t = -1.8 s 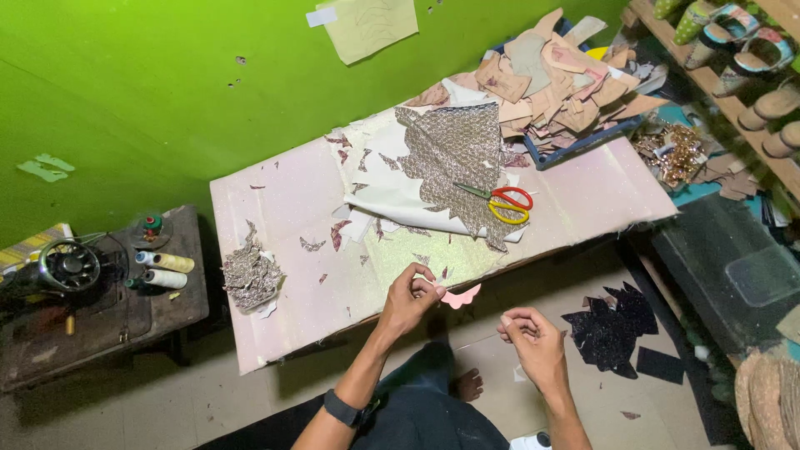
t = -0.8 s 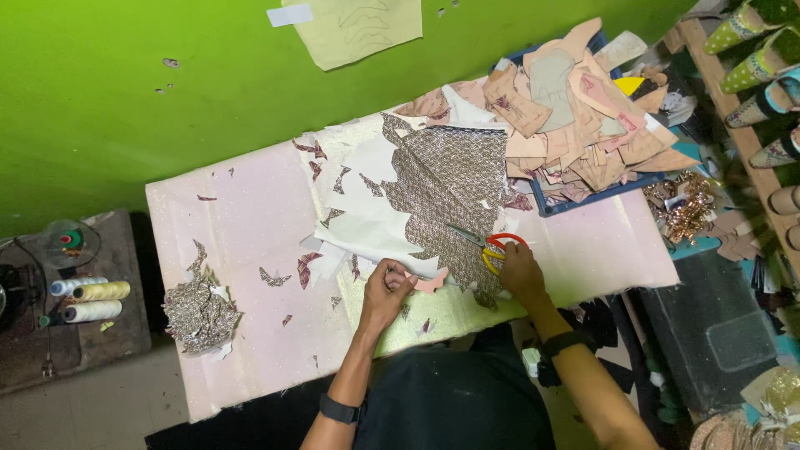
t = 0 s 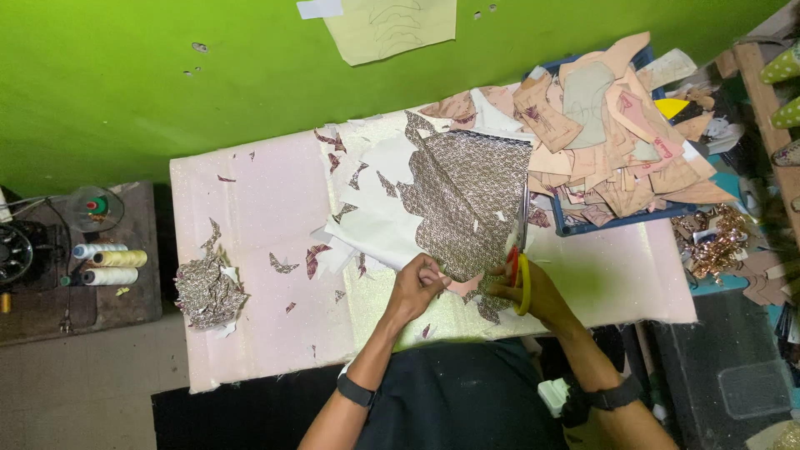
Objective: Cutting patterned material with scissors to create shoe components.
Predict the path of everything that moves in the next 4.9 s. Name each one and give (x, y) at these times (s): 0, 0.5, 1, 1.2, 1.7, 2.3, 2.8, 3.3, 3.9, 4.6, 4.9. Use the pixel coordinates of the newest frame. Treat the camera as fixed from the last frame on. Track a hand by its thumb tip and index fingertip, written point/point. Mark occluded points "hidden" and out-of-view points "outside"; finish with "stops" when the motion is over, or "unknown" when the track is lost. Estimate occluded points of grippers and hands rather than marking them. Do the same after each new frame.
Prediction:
pink paper template: (464, 288) (498, 273) (501, 284) (496, 287) (482, 316) (510, 256) (491, 239) (498, 261) (504, 256) (470, 234) (466, 234)
red and yellow handled scissors: (519, 259) (554, 244) (555, 254) (549, 253) (531, 262) (593, 235) (543, 239) (542, 255) (567, 236) (513, 219) (502, 222)
patterned metallic fabric sheet: (466, 202) (464, 211) (460, 212) (455, 219) (467, 188) (438, 165) (446, 184) (453, 192) (452, 193) (444, 194) (442, 195)
left hand: (446, 278)/(436, 273) (452, 271)/(438, 280) (450, 265)/(441, 274) (426, 251)/(423, 256) (441, 215)/(453, 209) (443, 178)/(456, 159) (414, 212)/(433, 201) (445, 226)/(449, 228) (463, 240)/(465, 237) (465, 248)/(458, 240) (462, 238)/(447, 240)
right hand: (491, 288)/(498, 271) (514, 272)/(529, 268) (518, 284)/(532, 282) (514, 282)/(526, 280) (496, 305)/(496, 288) (532, 253)/(561, 245) (510, 241)/(527, 242) (518, 259)/(522, 245) (529, 257)/(544, 253) (490, 237)/(502, 237) (483, 241)/(500, 244)

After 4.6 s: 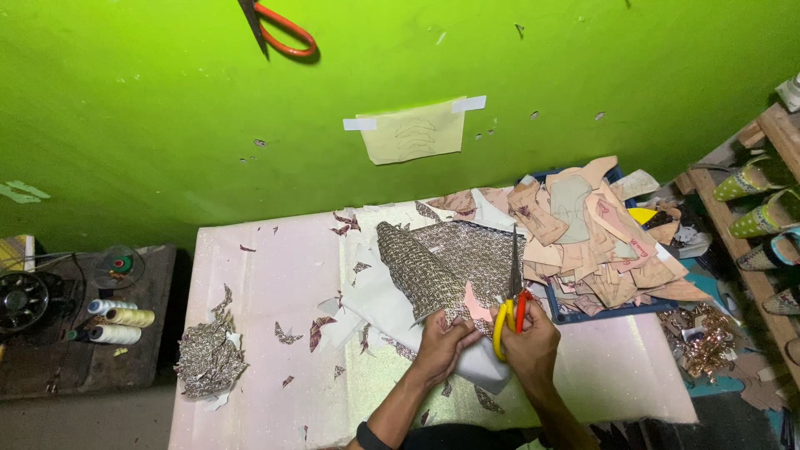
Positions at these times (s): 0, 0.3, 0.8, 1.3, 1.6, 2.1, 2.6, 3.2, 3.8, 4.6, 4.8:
pink paper template: (476, 309) (472, 308) (466, 310) (467, 311) (465, 309) (471, 311) (470, 305) (474, 310) (473, 314) (465, 313) (460, 311)
red and yellow handled scissors: (514, 296) (504, 299) (500, 301) (518, 303) (515, 302) (524, 302) (524, 293) (532, 292) (523, 299) (527, 297) (532, 310)
left hand: (471, 321)/(465, 315) (469, 312)/(455, 314) (467, 313)/(450, 310) (463, 311)/(453, 310) (461, 308)/(450, 309) (465, 312)/(457, 310) (467, 321)/(459, 328) (431, 323)/(473, 302) (465, 316)/(472, 317) (464, 316)/(462, 315) (459, 313)/(456, 313)
right hand: (495, 311)/(504, 312) (488, 315)/(503, 319) (489, 323)/(491, 310) (498, 320)/(504, 323) (490, 323)/(497, 318) (489, 318)/(498, 318) (493, 314)/(502, 311) (497, 314)/(515, 311) (492, 322)/(501, 321) (494, 327)/(505, 316) (505, 329)/(515, 327)

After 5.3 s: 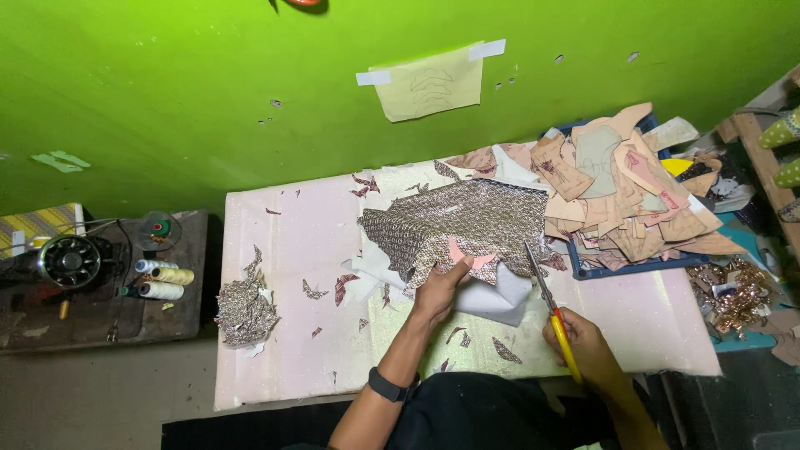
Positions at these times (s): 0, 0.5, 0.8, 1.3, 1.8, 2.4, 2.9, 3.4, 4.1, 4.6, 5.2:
red and yellow handled scissors: (554, 311) (531, 323) (528, 316) (521, 313) (518, 308) (520, 309) (513, 307) (514, 307) (513, 305) (517, 307) (524, 314)
right hand: (549, 333)/(546, 332) (535, 330)/(528, 354) (530, 319)/(523, 344) (521, 317)/(513, 341) (527, 315)/(514, 340) (535, 313)/(514, 345) (521, 312)/(505, 338) (526, 312)/(503, 341) (524, 309)/(506, 339) (524, 311)/(514, 343) (529, 320)/(521, 348)

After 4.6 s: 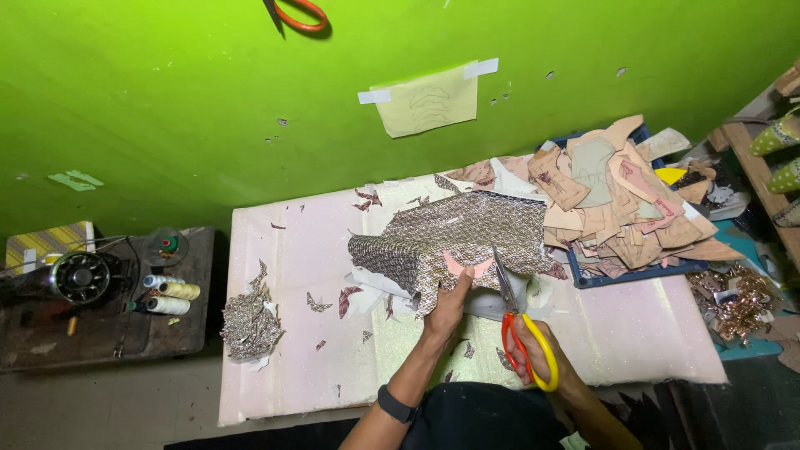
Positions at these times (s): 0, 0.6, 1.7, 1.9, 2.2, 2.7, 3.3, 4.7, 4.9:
pink paper template: (464, 269) (469, 275) (459, 295) (458, 296) (453, 290) (459, 299) (461, 306) (466, 307) (471, 306)
red and yellow handled scissors: (515, 311) (522, 318) (534, 346) (534, 347) (532, 344) (528, 342) (532, 349) (527, 343) (526, 341)
patterned metallic fabric sheet: (455, 244) (457, 242) (458, 256) (460, 256) (454, 254) (459, 258) stops
left hand: (468, 270)/(475, 269) (473, 277)/(476, 273) (460, 300)/(460, 285) (459, 306)/(459, 293) (453, 294)/(455, 281) (458, 309)/(460, 297) (458, 317)/(464, 300) (468, 319)/(474, 298) (476, 317)/(478, 294)
right hand: (522, 315)/(513, 347) (527, 323)/(520, 352) (541, 359)/(547, 377) (541, 361)/(548, 378) (553, 351)/(543, 377) (539, 353)/(544, 374) (533, 370)/(551, 375) (525, 366)/(542, 369) (527, 366)/(536, 368)

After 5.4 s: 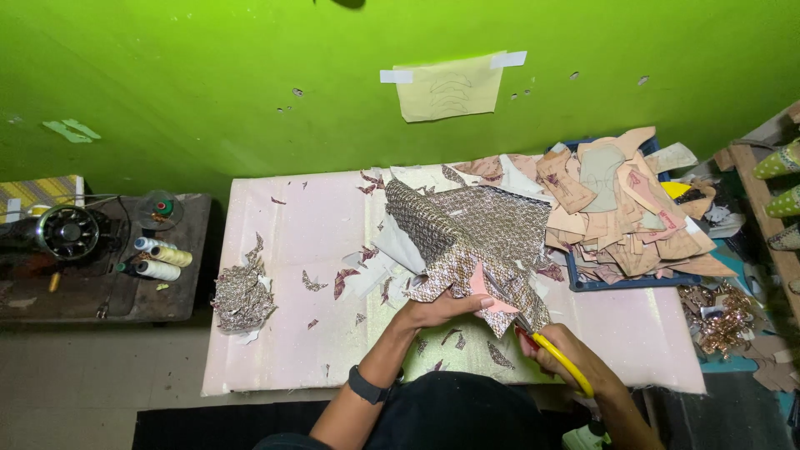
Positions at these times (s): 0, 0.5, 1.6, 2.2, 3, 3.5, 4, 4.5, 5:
pink paper template: (485, 295) (485, 296) (494, 292) (497, 290) (471, 283) (463, 295) (464, 297) (478, 289) (481, 289)
red and yellow handled scissors: (528, 331) (526, 330) (524, 322) (524, 320) (534, 332) (530, 334) (552, 326) (503, 293) (517, 285)
left hand: (489, 301)/(492, 284) (491, 302)/(493, 294) (502, 300)/(510, 301) (503, 297)/(515, 293) (469, 291)/(476, 282) (460, 303)/(464, 282) (460, 303)/(463, 279) (479, 297)/(481, 282) (475, 285)/(474, 277)
right hand: (536, 352)/(536, 358) (528, 349)/(537, 357) (524, 333)/(523, 352) (528, 331)/(524, 351) (547, 336)/(546, 367) (553, 334)/(547, 366) (547, 347)/(554, 360) (484, 310)/(506, 302) (493, 297)/(504, 297)

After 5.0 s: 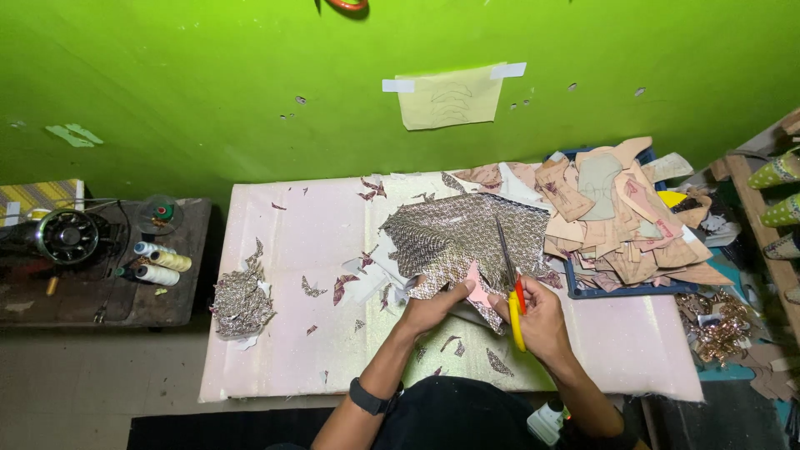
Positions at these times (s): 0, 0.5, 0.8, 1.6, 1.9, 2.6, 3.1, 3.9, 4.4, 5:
pink paper template: (479, 292) (473, 292) (466, 292) (473, 303) (473, 305) (486, 309) (472, 321) (464, 329) stops
red and yellow handled scissors: (515, 289) (521, 290) (541, 316) (519, 327) (520, 325) (527, 321) (531, 328) (536, 336) (531, 334) (531, 332)
patterned metallic fabric sheet: (468, 247) (469, 246) (469, 248) (472, 251) (472, 252) (472, 255) (472, 256) (480, 268) stops
left hand: (473, 288)/(472, 281) (465, 283)/(461, 270) (460, 281)/(460, 269) (466, 294)/(467, 279) (465, 298)/(466, 282) (476, 303)/(477, 286) (465, 313)/(472, 295) (458, 319)/(465, 310) (456, 314)/(457, 307) (458, 314)/(472, 299)
right hand: (491, 300)/(501, 301) (509, 305)/(518, 301) (533, 327)/(541, 339) (522, 331)/(539, 363) (527, 324)/(534, 359) (538, 318)/(535, 360) (540, 330)/(554, 364) (549, 341)/(554, 365) (551, 353)/(546, 359) (556, 355)/(550, 357)

